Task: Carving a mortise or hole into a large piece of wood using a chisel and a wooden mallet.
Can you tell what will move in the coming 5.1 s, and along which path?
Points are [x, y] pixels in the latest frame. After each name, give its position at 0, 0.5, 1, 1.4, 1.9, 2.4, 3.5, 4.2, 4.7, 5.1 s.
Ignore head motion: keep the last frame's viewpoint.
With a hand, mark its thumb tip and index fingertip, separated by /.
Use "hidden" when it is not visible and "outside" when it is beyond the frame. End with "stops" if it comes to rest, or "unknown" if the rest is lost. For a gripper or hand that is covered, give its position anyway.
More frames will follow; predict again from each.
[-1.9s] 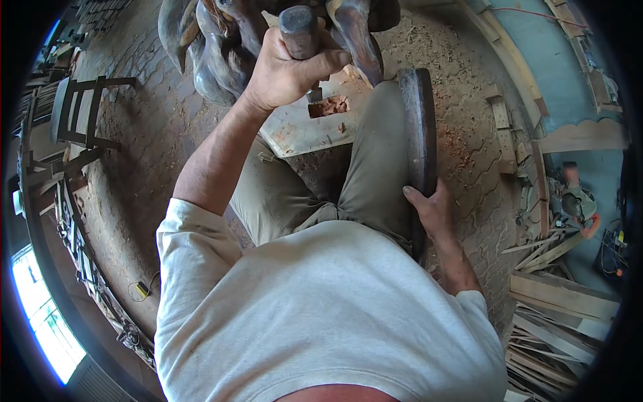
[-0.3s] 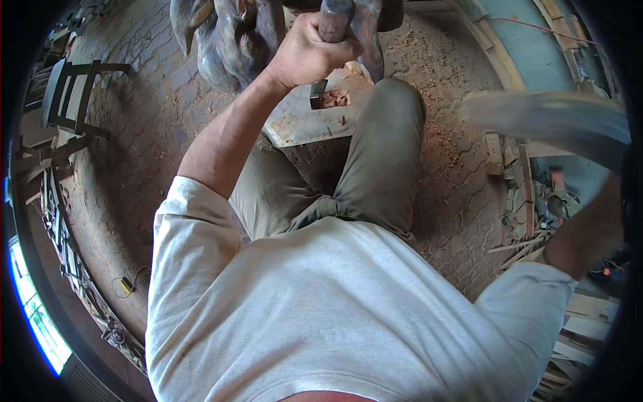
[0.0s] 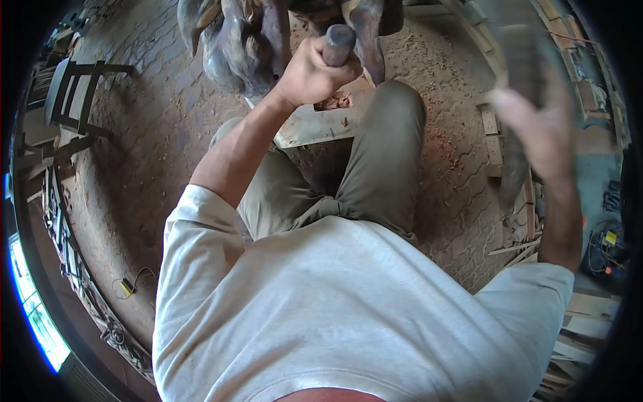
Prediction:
wide chisel with dark wooden handle: [336, 54] [331, 148] [345, 114] [337, 59] [361, 64] [354, 46] [256, 95] [307, 51] [338, 35] [349, 44]
long dark wooden club mallet: [522, 75] [411, 105] [414, 145] [437, 130] [418, 79] [514, 86] [427, 148] [441, 175] [438, 190] [423, 165]
left hand: [356, 70]/[348, 69] [352, 152]/[353, 137] [363, 124]/[366, 114] [369, 74]/[366, 71] [378, 83]/[380, 78] [376, 66]/[373, 63] [228, 128]/[216, 56] [323, 82]/[310, 13] [377, 60]/[371, 52] [385, 60]/[380, 52]
right hand: [499, 97]/[499, 66] [428, 180]/[428, 138] [407, 196]/[411, 179] [429, 187]/[434, 172] [466, 152]/[469, 122] [463, 124]/[471, 107] [411, 199]/[416, 192] [417, 227]/[424, 217] [416, 246]/[425, 231] [411, 220]/[418, 199]

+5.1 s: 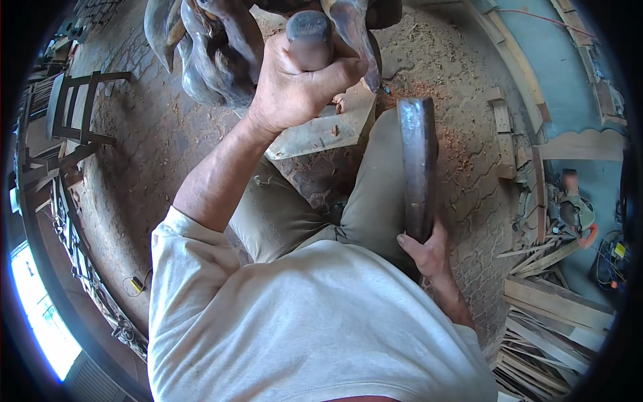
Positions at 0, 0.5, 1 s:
wide chisel with dark wooden handle: [310, 52] [349, 39] [331, 42]
long dark wooden club mallet: [420, 176] [425, 164] [570, 128]
left hand: [358, 67]/[352, 57] [382, 57]/[376, 62] [375, 59]/[369, 61]
right hand: [404, 237]/[415, 212] [417, 220]/[424, 196] [522, 181]/[536, 141]

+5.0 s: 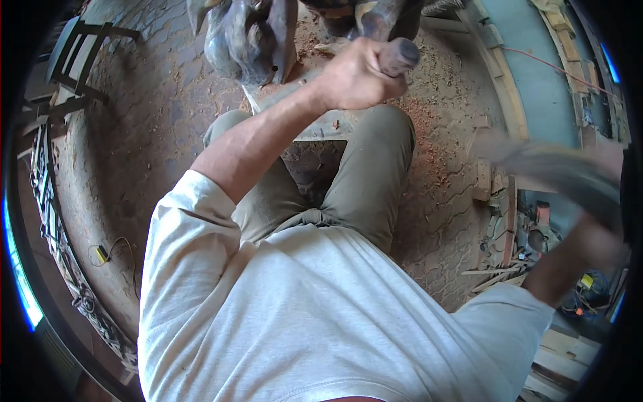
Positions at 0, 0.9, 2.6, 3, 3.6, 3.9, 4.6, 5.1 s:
wide chisel with dark wooden handle: [388, 63] [302, 41] [342, 66] [257, 124] [331, 43] [348, 43] [391, 62] [334, 82]
long dark wooden club mallet: [563, 171] [393, 166] [418, 69] [420, 158] [431, 128] [520, 109] [570, 173] [467, 72]
left hand: [402, 88]/[394, 83] [332, 64]/[349, 5] [367, 83]/[364, 80] [268, 124]/[268, 109] [368, 60]/[359, 57] [380, 65]/[375, 64] [401, 84]/[394, 77] [357, 105]/[353, 99]
right hand: [526, 193]/[532, 154] [383, 212]/[397, 198] [438, 152]/[438, 114] [406, 206]/[411, 200] [420, 190]/[427, 171] [469, 173]/[478, 143] [524, 181]/[541, 144] [482, 155]/[491, 114]

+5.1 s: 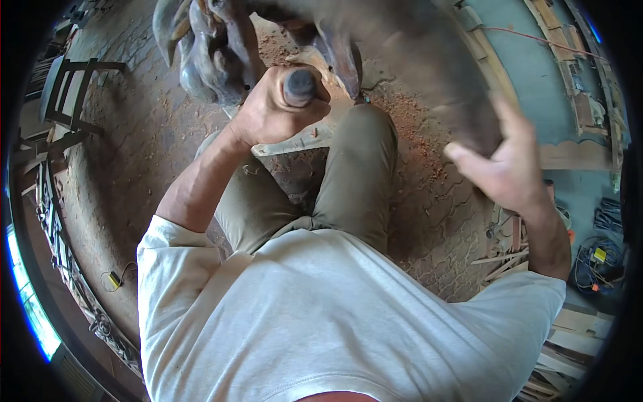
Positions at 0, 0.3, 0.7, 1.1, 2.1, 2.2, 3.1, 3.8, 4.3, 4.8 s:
wide chisel with dark wooden handle: [299, 92] [287, 107] [232, 142] [161, 154] [205, 224] stops
long dark wooden club mallet: [432, 60] [328, 87] [363, 183] [383, 162] hidden hidden hidden hidden hidden hidden
narrow chisel with light wooden handle: hidden hidden hidden hidden hidden hidden hidden [229, 233] [224, 220] [212, 227]
left hand: [324, 112]/[320, 106] [320, 96]/[317, 89] [210, 150]/[212, 145] [103, 182]/[117, 179] [210, 214]/[209, 216] [214, 214]/[211, 214] [243, 241]/[239, 243] [244, 239]/[245, 241] [243, 228]/[243, 228] [225, 225]/[222, 228]
right hand: [458, 147]/[465, 101] [411, 156]/[415, 118] [375, 227]/[383, 203] [374, 212]/[380, 199] [387, 125]/[391, 110] [333, 127]/[331, 106] [304, 159]/[299, 131] [326, 109]/[317, 106] [315, 130]/[298, 113] [352, 106]/[367, 99]

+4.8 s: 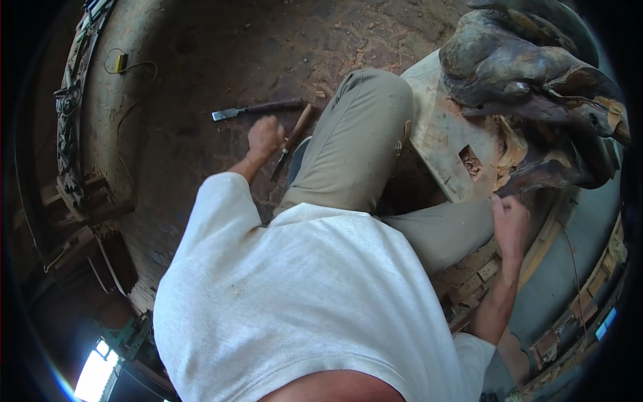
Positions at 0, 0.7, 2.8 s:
wide chisel with dark wooden handle: [257, 109] [275, 90] [465, 127]
left hand: [282, 129]/[275, 127] [277, 94]/[278, 88] [463, 88]/[455, 88]
right hand: [492, 202]/[501, 208] [416, 261]/[420, 257] [590, 264]/[608, 240]

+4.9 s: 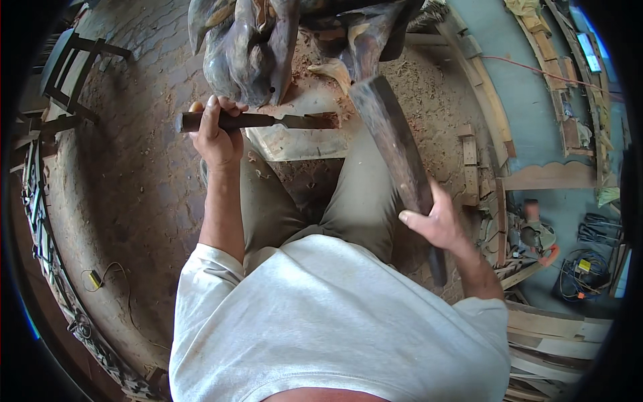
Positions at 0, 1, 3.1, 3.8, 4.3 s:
wide chisel with dark wooden handle: [256, 121] [244, 114] [245, 127] [247, 121] [260, 114]
long dark wooden club mallet: [402, 161] outside [253, 10] [223, 51] outside
left hand: [214, 101]/[208, 103] [230, 93]/[231, 97] [226, 110]/[225, 111] [215, 107]/[214, 111] [249, 98]/[250, 101]
right hand: [407, 213]/[409, 181] [201, 8]/outside [231, 64]/[244, 52] [288, 44]/[297, 20] [295, 55]/[288, 33]

